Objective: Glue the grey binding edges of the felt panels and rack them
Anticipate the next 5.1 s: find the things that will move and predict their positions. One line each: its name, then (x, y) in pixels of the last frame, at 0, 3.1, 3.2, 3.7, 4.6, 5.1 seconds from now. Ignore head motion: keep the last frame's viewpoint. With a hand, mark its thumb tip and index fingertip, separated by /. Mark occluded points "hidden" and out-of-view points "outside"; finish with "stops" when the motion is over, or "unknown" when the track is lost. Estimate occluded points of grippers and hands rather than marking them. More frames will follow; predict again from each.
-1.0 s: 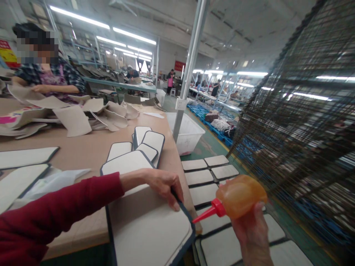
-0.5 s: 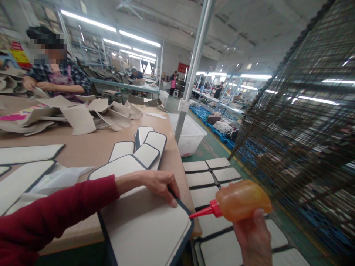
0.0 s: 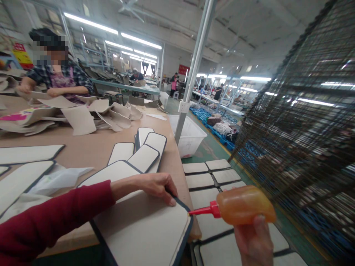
amber glue squeeze bottle with red nozzle: (244, 205) (243, 211) (241, 208) (229, 198) (228, 194) (222, 193)
white felt panel with grey binding: (138, 218) (133, 213) (134, 212) (137, 208) (138, 207) (135, 209)
left hand: (175, 207)/(177, 209) (166, 169)/(163, 173) (165, 168)/(162, 172) (164, 165)/(160, 169) (163, 163)/(160, 168) (161, 163)/(158, 168)
right hand: (259, 211)/(249, 191) (248, 217)/(248, 200) (247, 215)/(246, 199) (235, 202)/(239, 194) (235, 197)/(232, 186) (229, 196)/(230, 188)

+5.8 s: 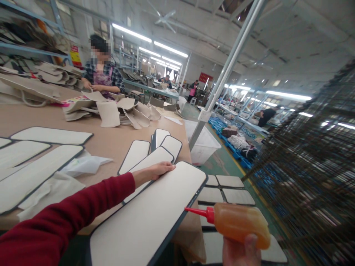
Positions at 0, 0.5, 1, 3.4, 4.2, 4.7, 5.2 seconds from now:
amber glue squeeze bottle with red nozzle: (240, 223) (242, 225) (244, 228) hidden (246, 226) (223, 219) (214, 213)
white felt panel with grey binding: (153, 211) (160, 206) (167, 201) (174, 176) (186, 165) (200, 179) (193, 181)
left hand: (179, 168)/(174, 170) (184, 162)/(178, 164) (184, 157)/(182, 159) (172, 146)/(172, 148) (169, 145)/(171, 144) (174, 167)/(177, 164) (175, 195)/(177, 194)
right hand: (251, 229)/(251, 215) (253, 235)/(252, 217) (254, 239)/(253, 217) unknown

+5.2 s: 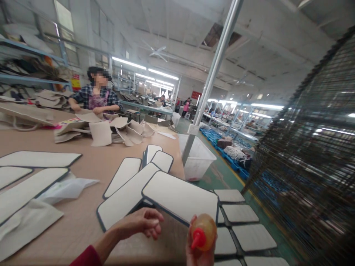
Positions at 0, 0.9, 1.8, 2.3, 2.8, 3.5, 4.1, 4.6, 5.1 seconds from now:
amber glue squeeze bottle with red nozzle: (203, 233) hidden (257, 227) (256, 235) (256, 240) (257, 246) (265, 260) (269, 257) (256, 245)
white felt panel with grey binding: (180, 197) (164, 195) (155, 216) (152, 216) (149, 214) (148, 210) (147, 208) (149, 219) (149, 219)
left hand: (159, 215)/(163, 214) (171, 183)/(178, 184) (161, 194)/(172, 198) (159, 193)/(168, 198) (156, 192)/(168, 197) (156, 191)/(167, 194) (157, 191)/(167, 192) (161, 196)/(169, 196) (160, 197)/(168, 196)

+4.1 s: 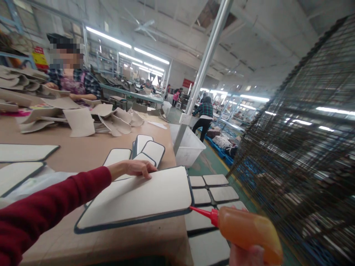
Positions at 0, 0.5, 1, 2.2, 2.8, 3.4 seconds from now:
amber glue squeeze bottle with red nozzle: (247, 232) (251, 230) (241, 222) (224, 215) (222, 217) (220, 218)
white felt panel with grey binding: (140, 198) (142, 208) (142, 208) (142, 209) (146, 206) (150, 203)
left hand: (150, 182)/(160, 182) (153, 186)/(162, 185) (152, 187)/(161, 185) (153, 184)/(158, 184) (156, 182)/(158, 182) (158, 179)/(160, 178)
right hand: (257, 241)/(256, 221) (257, 236)/(260, 225) (245, 225)/(254, 219) (230, 219)/(233, 207) (227, 222)/(228, 206) (224, 223)/(229, 206)

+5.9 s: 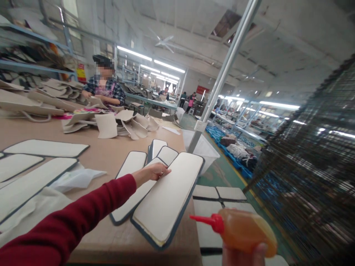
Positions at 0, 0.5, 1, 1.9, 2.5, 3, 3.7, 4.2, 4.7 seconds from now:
amber glue squeeze bottle with red nozzle: (246, 230) (264, 200) (252, 208) (236, 223) (230, 229) (225, 233) (239, 237) (250, 229) outside
white felt panel with grey binding: (170, 195) (162, 206) (164, 209) (171, 199) (170, 198) (169, 193) (171, 190) (182, 185) (177, 188)
left hand: (176, 173)/(171, 170) (174, 181)/(171, 182) (175, 181)/(171, 180) (177, 175)/(173, 172) (176, 175)/(171, 172) (173, 172)/(169, 168) (173, 170)/(168, 167) (171, 174)/(169, 172) (164, 176)/(163, 173)
right hand: (255, 241)/(245, 216) (273, 202)/(277, 197) (259, 210)/(264, 202) (243, 229)/(250, 214) (235, 233)/(242, 218) (232, 239)/(238, 224) (248, 244)/(243, 227) (262, 232)/(253, 220) outside

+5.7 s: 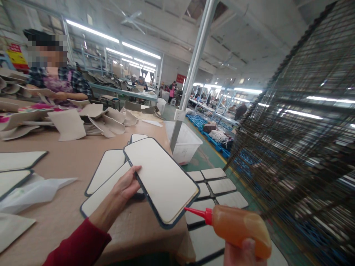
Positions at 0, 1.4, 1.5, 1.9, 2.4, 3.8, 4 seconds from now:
amber glue squeeze bottle with red nozzle: (240, 228) (223, 224) (222, 223) (216, 213) (243, 216) hidden (242, 202)
white felt panel with grey binding: (161, 180) (152, 169) (151, 169) (150, 166) (158, 174) (170, 191) (179, 202)
left hand: (143, 169)/(143, 164) (136, 167)/(137, 163) (136, 167)/(137, 164) (138, 166)/(138, 162) (142, 168)/(143, 164) (162, 179)/(163, 170) (173, 189)/(177, 178)
right hand: (245, 232)/(252, 220) (221, 228)/(236, 222) (216, 224)/(229, 217) (224, 220)/(222, 205) (258, 222)/(246, 208) unknown

